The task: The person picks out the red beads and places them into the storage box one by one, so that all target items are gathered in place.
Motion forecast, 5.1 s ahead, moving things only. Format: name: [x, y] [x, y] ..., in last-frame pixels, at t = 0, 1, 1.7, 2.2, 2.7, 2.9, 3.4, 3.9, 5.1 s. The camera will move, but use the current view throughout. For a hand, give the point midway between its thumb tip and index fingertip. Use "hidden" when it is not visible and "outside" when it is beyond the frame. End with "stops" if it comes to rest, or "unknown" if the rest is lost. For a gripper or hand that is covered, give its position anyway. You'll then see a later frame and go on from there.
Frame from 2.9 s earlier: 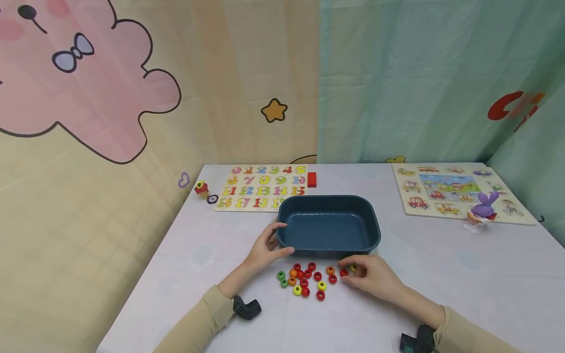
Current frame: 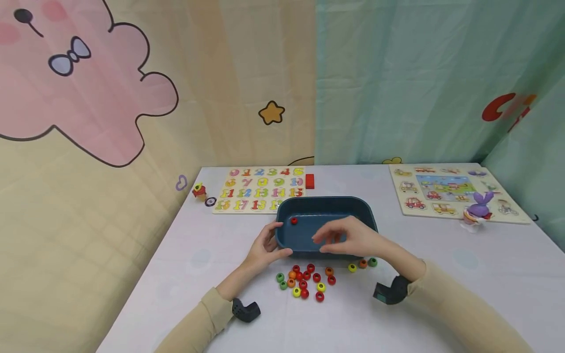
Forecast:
red bead: [331, 280] [334, 281] [334, 280] [311, 221] [296, 211] [297, 216] [299, 220] stops
right hand: [316, 247] [330, 284] [329, 282] [307, 225] [293, 212] [294, 214] [296, 220] [301, 212] [313, 282]

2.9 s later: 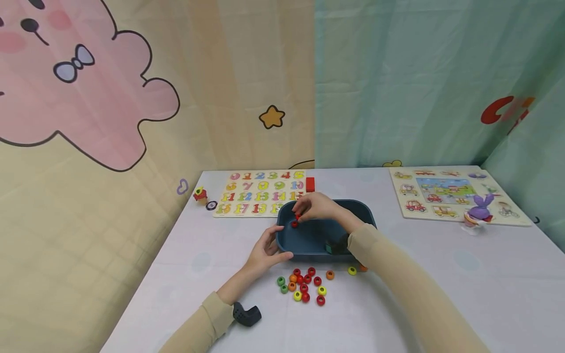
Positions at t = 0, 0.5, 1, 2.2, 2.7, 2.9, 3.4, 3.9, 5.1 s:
red bead: [318, 281] [318, 281] [318, 281] [318, 281] [318, 281] [318, 281] [315, 274] [301, 215] [306, 223]
right hand: [294, 217] [296, 223] [301, 215] [313, 285] [314, 284] [313, 285] [311, 278] [299, 217] [304, 222]

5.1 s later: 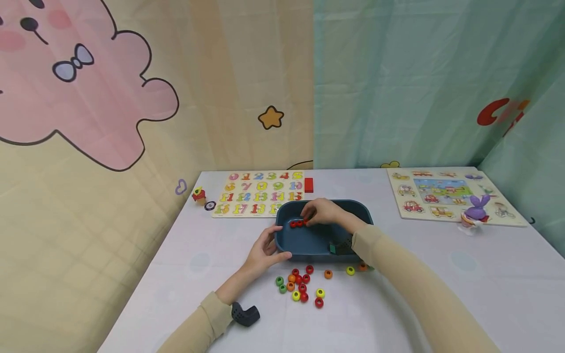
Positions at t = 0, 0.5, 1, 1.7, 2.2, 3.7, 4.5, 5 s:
red bead: [309, 270] [309, 270] [309, 270] [310, 270] [312, 274] [308, 207] [311, 223] [312, 224]
right hand: [303, 222] [300, 214] [302, 243] [306, 278] [309, 276] [304, 206] [309, 221] [308, 213]

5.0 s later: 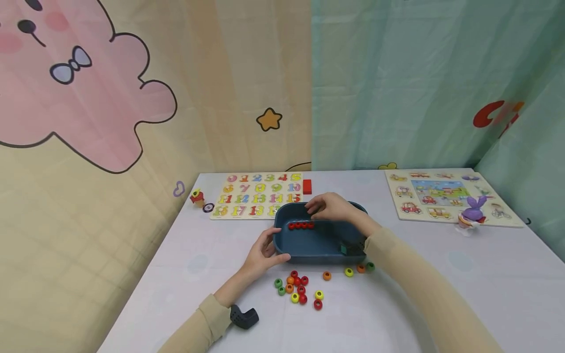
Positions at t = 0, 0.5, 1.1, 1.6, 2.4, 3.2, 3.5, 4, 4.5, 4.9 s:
red bead: [318, 305] [318, 305] [318, 305] [317, 302] [313, 239] [318, 216] [318, 219] [316, 225] stops
right hand: [307, 215] [308, 250] [313, 311] [310, 308] [308, 243] [314, 215] [315, 221] [315, 223] [307, 224] [298, 277]

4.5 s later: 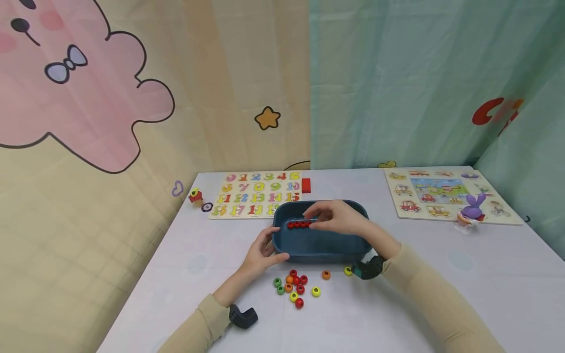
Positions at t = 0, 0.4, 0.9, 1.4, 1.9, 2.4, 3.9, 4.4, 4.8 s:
red bead: [299, 303] [299, 303] [299, 303] [301, 302] [299, 280] [291, 220] [291, 238] stops
right hand: [306, 223] [297, 277] [292, 310] [293, 308] [296, 281] [287, 221] [295, 224] [305, 271] [300, 282]

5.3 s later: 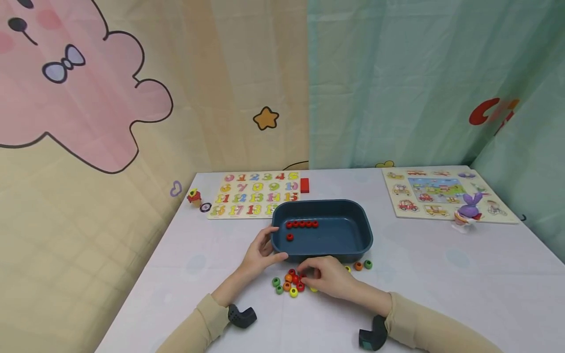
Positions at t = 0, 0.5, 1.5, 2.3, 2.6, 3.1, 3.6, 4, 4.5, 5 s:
red bead: [303, 276] [303, 276] [292, 213] [296, 235] stops
right hand: [297, 279] [298, 280] [290, 213] [293, 233] [292, 229] [298, 229] [297, 280] [298, 295] [295, 296] [295, 283]

